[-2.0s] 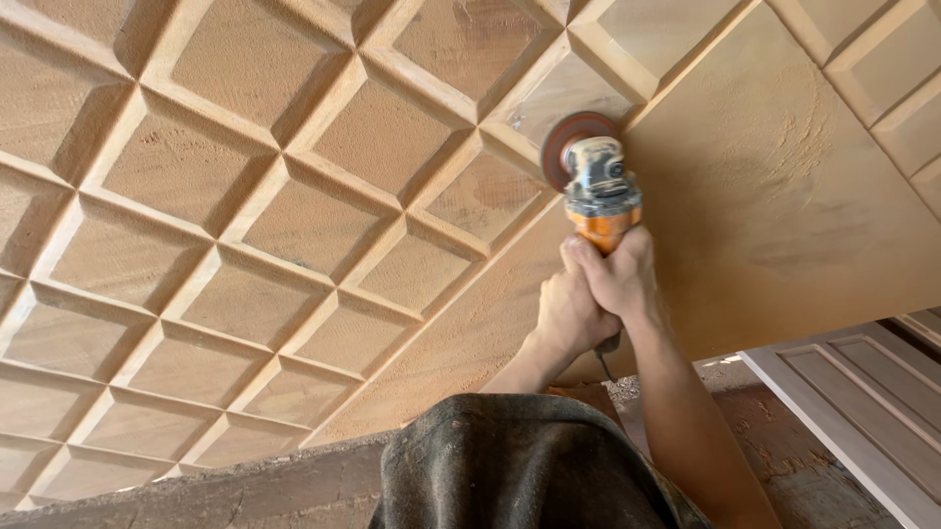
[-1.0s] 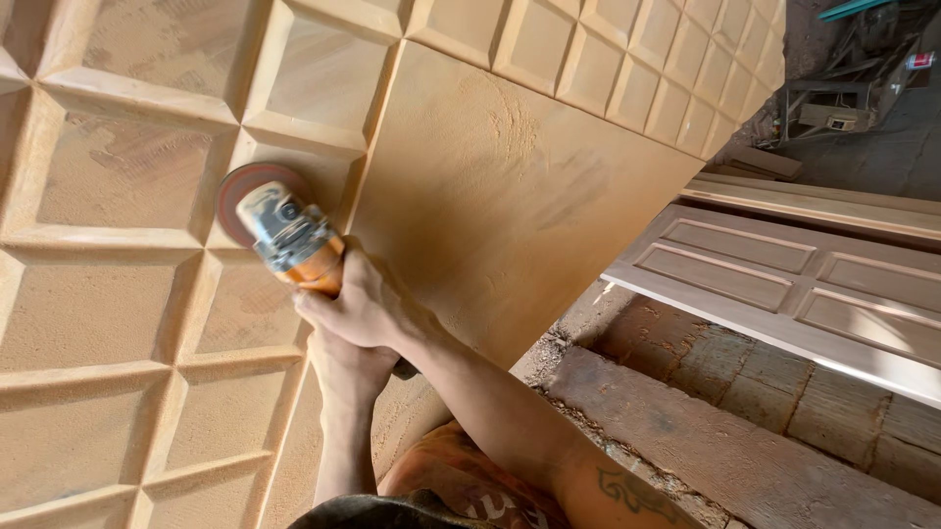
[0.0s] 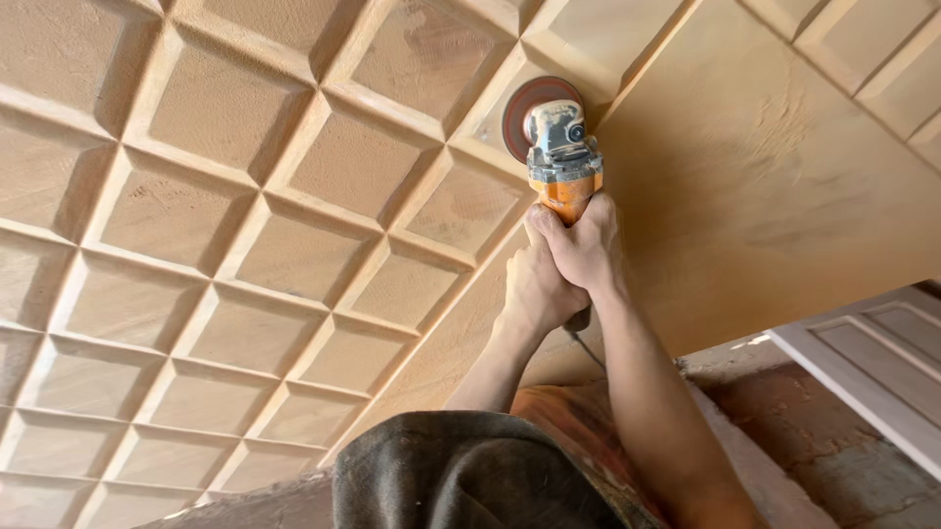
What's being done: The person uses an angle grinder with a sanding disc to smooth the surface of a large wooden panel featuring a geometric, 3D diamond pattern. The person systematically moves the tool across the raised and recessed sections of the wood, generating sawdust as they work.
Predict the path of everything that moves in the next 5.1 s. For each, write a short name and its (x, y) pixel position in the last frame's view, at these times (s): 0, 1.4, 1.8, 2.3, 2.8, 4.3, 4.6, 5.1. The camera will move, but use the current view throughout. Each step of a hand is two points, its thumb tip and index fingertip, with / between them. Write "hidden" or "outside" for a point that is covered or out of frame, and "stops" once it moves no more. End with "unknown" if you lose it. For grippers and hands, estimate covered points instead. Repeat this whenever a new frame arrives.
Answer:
orange corded angle grinder with sanding disc: (565, 166) (525, 226) (503, 216) (480, 259) (486, 263) (445, 255) (524, 239) (539, 243)
left hand: (590, 267)/(548, 220) (567, 326)/(526, 278) (546, 318)/(500, 268) (533, 347)/(513, 309) (551, 347)/(530, 308) (514, 340)/(496, 302) (537, 343)/(508, 289) (561, 344)/(528, 293)
right hand: (536, 207)/(559, 202) (504, 272)/(520, 255) (486, 261)/(508, 252) (472, 301)/(494, 279) (486, 304)/(513, 268) (441, 302)/(471, 265) (493, 277)/(521, 254) (510, 285)/(524, 272)

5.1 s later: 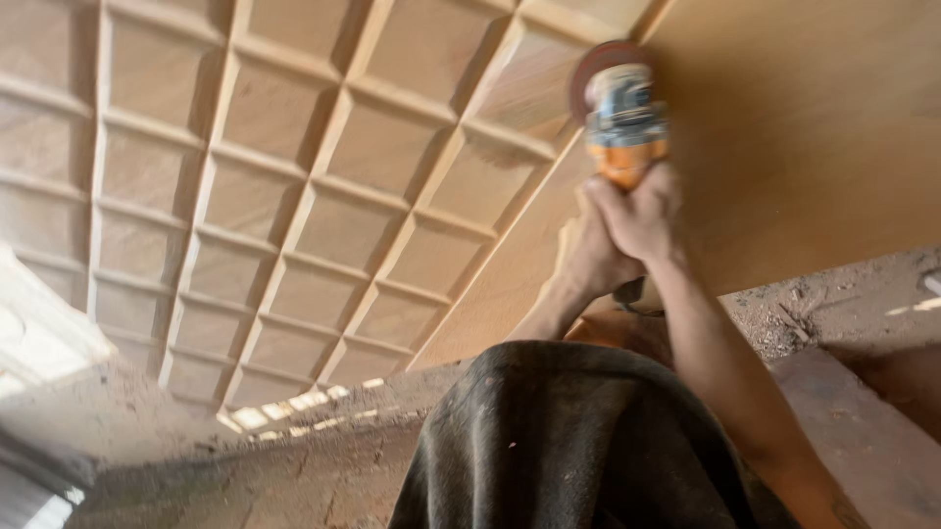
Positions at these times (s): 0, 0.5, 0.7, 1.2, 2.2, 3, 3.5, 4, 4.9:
orange corded angle grinder with sanding disc: (626, 137) (477, 215) (497, 218) (516, 189) (548, 226) (579, 197) (575, 196) (490, 221) (570, 266)
left hand: (651, 253)/(613, 200) (562, 281)/(500, 249) (575, 284)/(517, 250) (582, 281)/(517, 229) (608, 304)/(545, 259) (632, 284)/(571, 230) (624, 287)/(566, 233) (571, 281)/(517, 250) (621, 354)/(544, 289)
right hand: (592, 182)/(608, 170) (475, 254)/(495, 216) (493, 259)/(512, 221) (503, 233)/(513, 227) (529, 267)/(537, 250) (559, 238)/(567, 228) (556, 236)/(564, 227) (494, 257)/(515, 232) (569, 290)/(561, 270)

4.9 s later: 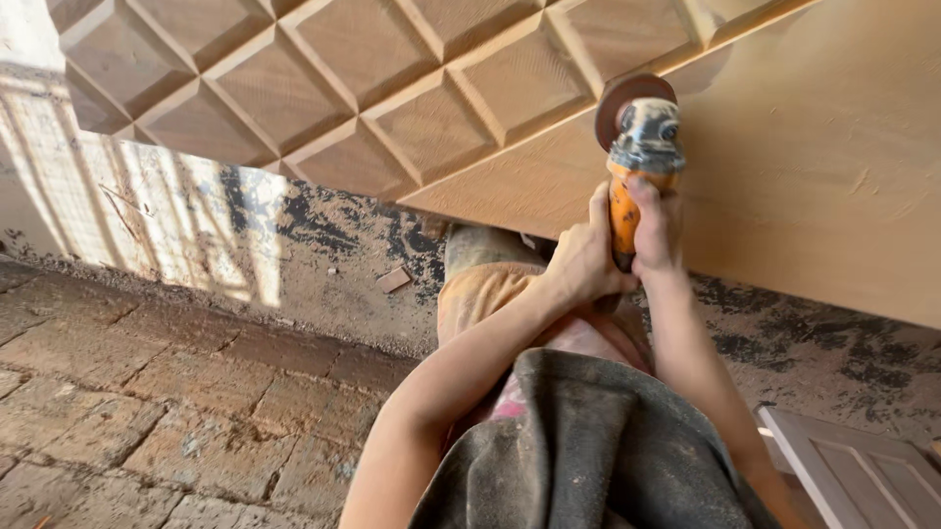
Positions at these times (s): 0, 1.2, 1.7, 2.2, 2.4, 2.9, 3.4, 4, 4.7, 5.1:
orange corded angle grinder with sanding disc: (644, 165) (519, 115) (556, 136) (537, 166) (537, 167) (559, 167) (571, 157) (526, 157) (604, 172) (712, 285)
left hand: (635, 278)/(597, 182) (509, 227)/(492, 154) (514, 245)/(516, 162) (517, 267)/(507, 199) (515, 265)/(504, 199) (540, 272)/(524, 203) (542, 261)/(529, 192) (525, 256)/(501, 192) (566, 275)/(566, 199) (666, 379)/(664, 300)
right hand: (637, 182)/(625, 172) (493, 121)/(496, 125) (532, 132)/(534, 139) (514, 169)/(518, 173) (510, 172)/(515, 177) (531, 177)/(533, 186) (541, 161)/(544, 167) (498, 166)/(506, 173) (587, 173)/(583, 177) (698, 289)/(693, 271)

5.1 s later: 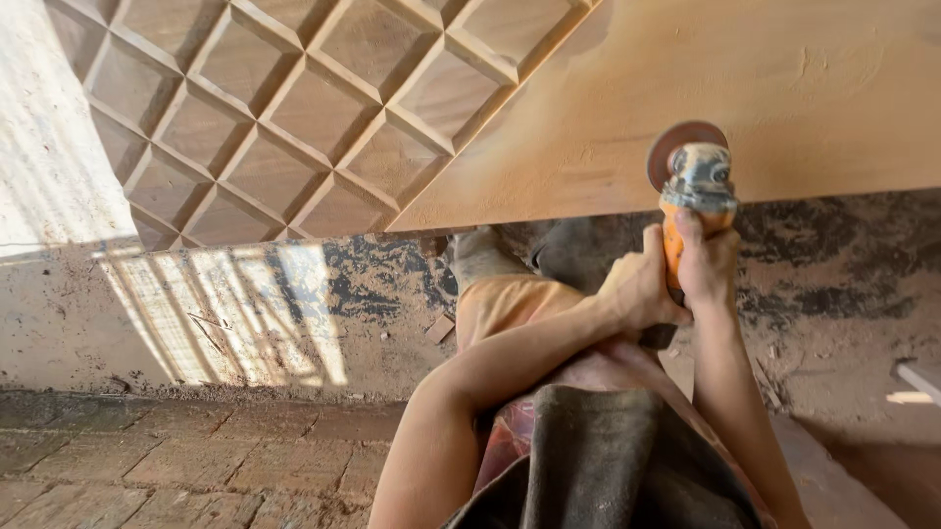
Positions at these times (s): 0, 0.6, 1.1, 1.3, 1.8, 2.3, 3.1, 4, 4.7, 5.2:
orange corded angle grinder with sanding disc: (697, 206) (821, 295) outside outside outside outside outside hidden hidden hidden
left hand: (690, 316)/(659, 239) (611, 238)/(604, 202) outside outside outside outside outside outside outside outside
right hand: (681, 213)/(677, 201) (833, 294)/(807, 285) outside outside outside outside outside unknown

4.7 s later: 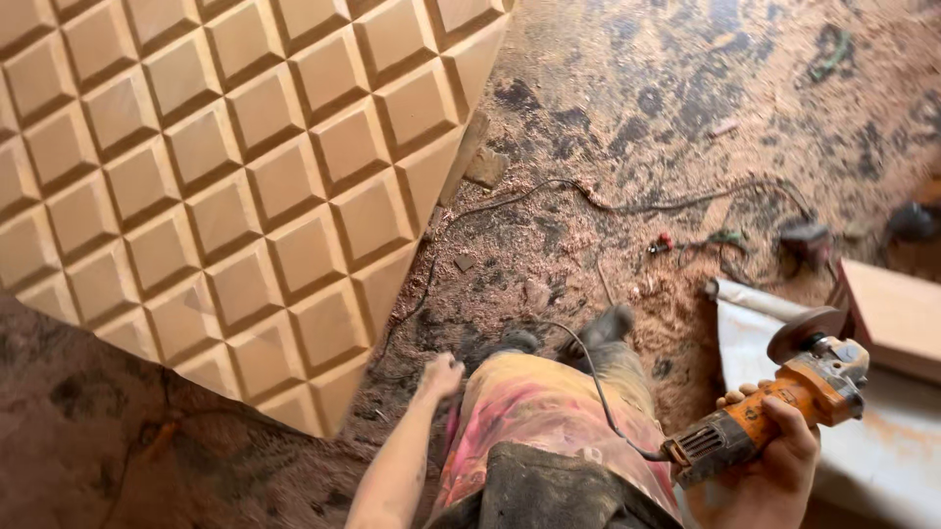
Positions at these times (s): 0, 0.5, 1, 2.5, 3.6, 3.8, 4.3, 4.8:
orange corded angle grinder with sanding disc: (797, 394) outside outside outside outside outside outside outside
left hand: (466, 359)/(456, 359) (622, 278)/(606, 289) (638, 31)/(599, 41) outside outside outside outside outside
right hand: (770, 404)/(764, 391) outside outside outside outside outside outside outside

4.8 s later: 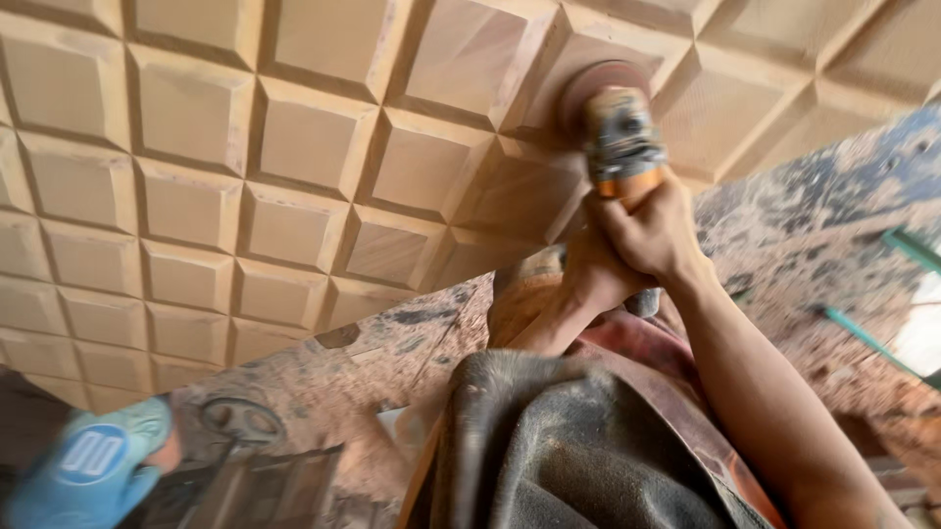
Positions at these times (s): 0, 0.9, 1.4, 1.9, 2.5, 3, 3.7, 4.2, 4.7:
orange corded angle grinder with sanding disc: (626, 165) (644, 178) (646, 166) (651, 163) (683, 144) (704, 132) outside outside outside
left hand: (666, 242)/(641, 201) (711, 264)/(689, 220) (719, 255)/(696, 209) (725, 249)/(697, 200) (704, 256)/(668, 193) (695, 261)/(670, 180) (663, 110)/(587, 30) (641, 71)/outside (668, 95)/(624, 1)
right hand: (603, 195)/(612, 173) (639, 211)/(653, 167) (644, 200)/(665, 146) (646, 195)/(665, 150) (652, 175)/(669, 151) (663, 167)/(669, 157) (547, 22)/outside outside outside

